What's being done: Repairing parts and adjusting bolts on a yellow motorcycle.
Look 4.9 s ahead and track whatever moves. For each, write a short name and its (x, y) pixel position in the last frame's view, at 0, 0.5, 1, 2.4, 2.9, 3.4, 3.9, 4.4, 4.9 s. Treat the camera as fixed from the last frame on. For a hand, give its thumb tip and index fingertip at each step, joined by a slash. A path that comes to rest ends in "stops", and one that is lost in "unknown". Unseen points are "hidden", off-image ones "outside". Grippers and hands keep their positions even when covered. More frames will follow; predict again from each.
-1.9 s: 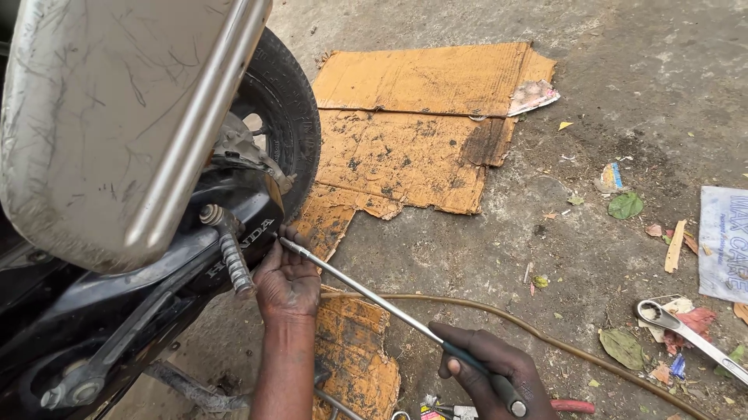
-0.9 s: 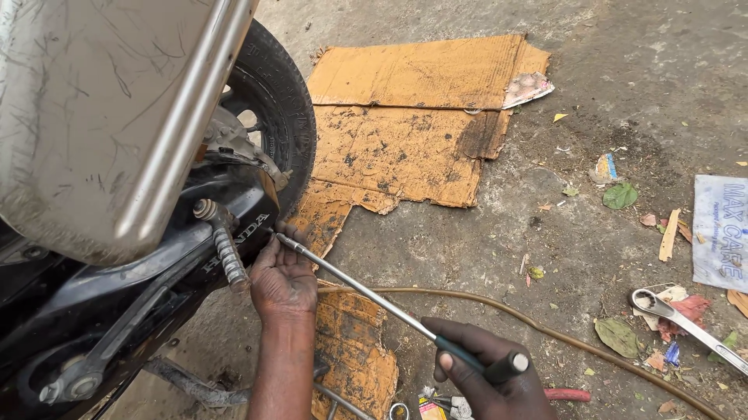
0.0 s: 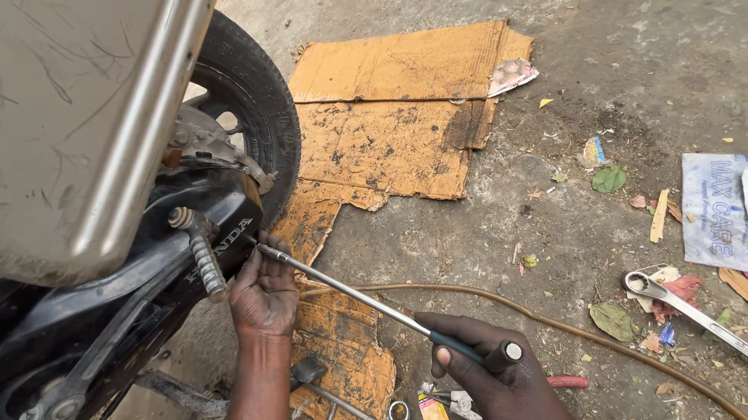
T-handle socket wrench with dark green grip: (403, 318) (388, 302) (329, 321) (261, 382) (274, 376) (264, 393) (256, 395) (265, 386) (206, 407)
left hand: (252, 249)/(259, 237) (252, 244)/(255, 229) (365, 303)/(382, 303) (311, 316)/(338, 320) (307, 308)/(327, 311) (291, 314)/(317, 311) (291, 317)/(320, 317) (348, 397)/(301, 380) outside
right hand: (438, 347)/(428, 321) (424, 336)/(408, 302) (413, 320)/(405, 306) (456, 378)/(486, 349) (440, 380)/(486, 350) (424, 416)/(453, 369) (387, 370)/(340, 336) (376, 382)/(332, 344) (377, 391)/(382, 375)

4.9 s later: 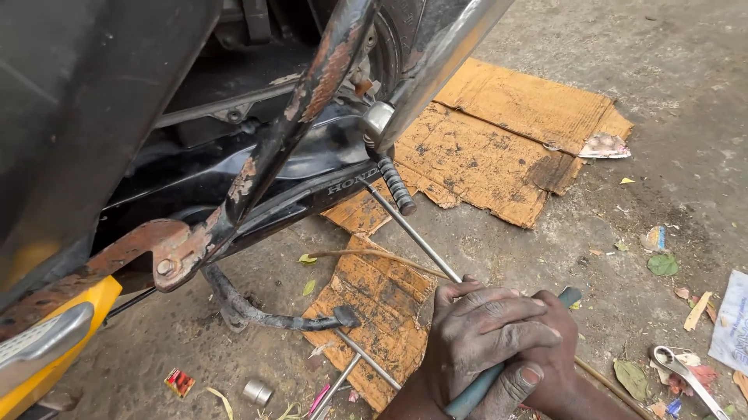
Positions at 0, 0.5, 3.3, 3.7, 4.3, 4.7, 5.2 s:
T-handle socket wrench with dark green grip: (450, 273) (449, 263) (510, 405) (510, 405) (424, 339) (398, 320) (388, 327)
left hand: (540, 370)/(552, 334) (552, 377)/(563, 338) (301, 217)/(292, 212) (311, 213)/(306, 223) (292, 218)/(300, 214) (290, 223)/(299, 221) (292, 223)/(292, 223)
right hand: (477, 346)/(489, 334) (482, 332)/(492, 312) unknown

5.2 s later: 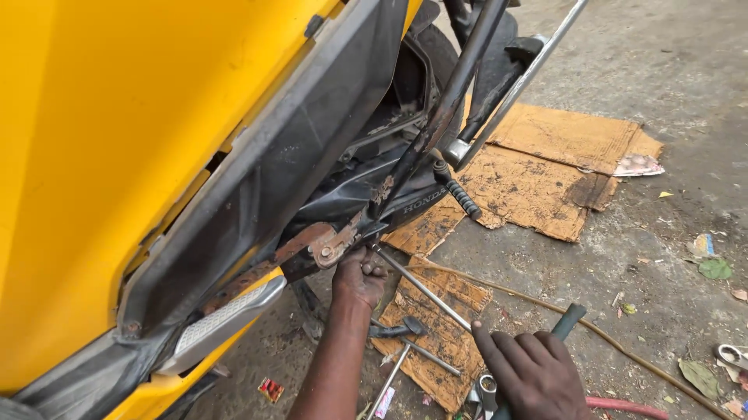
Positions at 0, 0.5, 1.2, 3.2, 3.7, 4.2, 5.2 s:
T-handle socket wrench with dark green grip: (458, 318) (463, 345) (454, 350) (448, 312) (408, 312) (502, 314) (445, 247)
left hand: (362, 244)/(363, 243) (344, 249)/(356, 251) (338, 254)/(357, 252) unknown
right hand: (483, 358)/(474, 323) (540, 394)/(548, 379) unknown

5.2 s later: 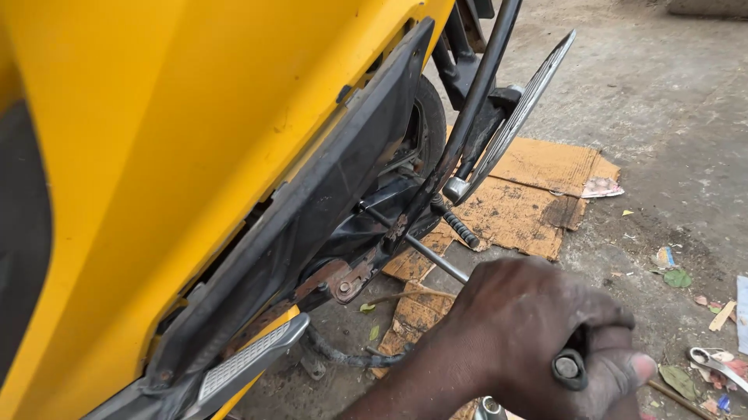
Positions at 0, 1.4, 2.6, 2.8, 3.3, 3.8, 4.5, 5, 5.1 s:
T-handle socket wrench with dark green grip: (458, 274) (538, 239) (557, 247) (559, 234) (568, 234) (557, 253) (497, 314) (514, 305) (514, 305)
left hand: (624, 387)/(604, 345) (635, 295)/(620, 247) (455, 198)/(458, 194) (503, 222)/(483, 209) (640, 278)/(641, 233) (576, 271)/(563, 245) (402, 258)/(405, 255) (417, 250)/(419, 241) (414, 249)/(420, 242)
right hand: (517, 344)/(507, 310) (546, 312)/(534, 246) (594, 265)/(585, 242) (592, 270)/(578, 238) (576, 306)/(573, 270) (597, 297)/(590, 273) (547, 327)/(536, 304) (550, 318)/(540, 297) (553, 320)/(544, 297)

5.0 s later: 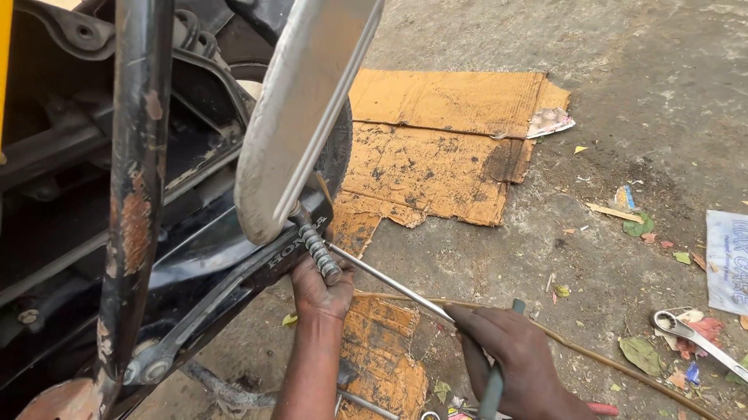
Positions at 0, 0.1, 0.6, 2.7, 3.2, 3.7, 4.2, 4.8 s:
T-handle socket wrench with dark green grip: (430, 307) (431, 305) (440, 287) hidden (297, 411) outside outside outside
left hand: (322, 245)/(324, 232) (320, 244)/(328, 232) (322, 245)/(324, 244) outside/(68, 401) (190, 322)/(110, 295) (211, 325)/(141, 323) outside outside
right hand: (461, 332)/(447, 308) (467, 333)/(452, 307) (485, 323)/(459, 286) unknown

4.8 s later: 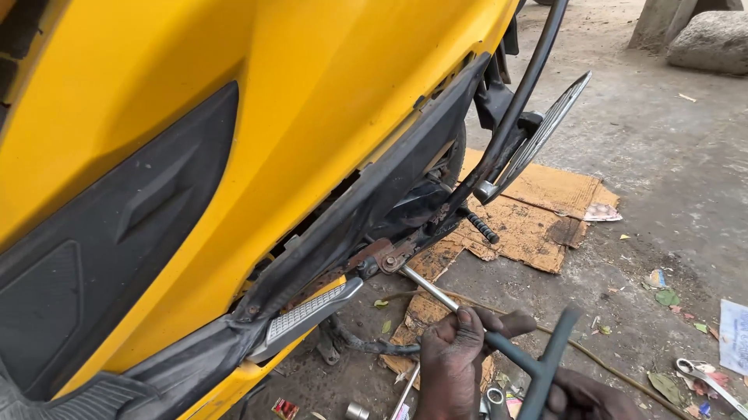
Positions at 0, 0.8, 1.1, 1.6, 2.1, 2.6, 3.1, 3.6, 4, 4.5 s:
T-handle socket wrench with dark green grip: (473, 327) (483, 326) (495, 317) (490, 323) (492, 322) (493, 327) (497, 325) (486, 317) (488, 323) (483, 319)
left hand: (469, 305)/(496, 323) (469, 306)/(501, 320) (479, 300)/(514, 315) (483, 304)/(503, 313) (482, 301)/(502, 312) (473, 303)/(495, 312) (453, 287)/(475, 299) (463, 293)/(484, 303) (467, 298)/(490, 311) (489, 344)/(459, 316)
right hand: (549, 390)/(549, 379) (539, 369)/(544, 379) (547, 392)/(557, 382) (552, 356)/(547, 379) (535, 385)/(548, 362) (560, 357)/(574, 363) (587, 387)/(602, 364) unknown

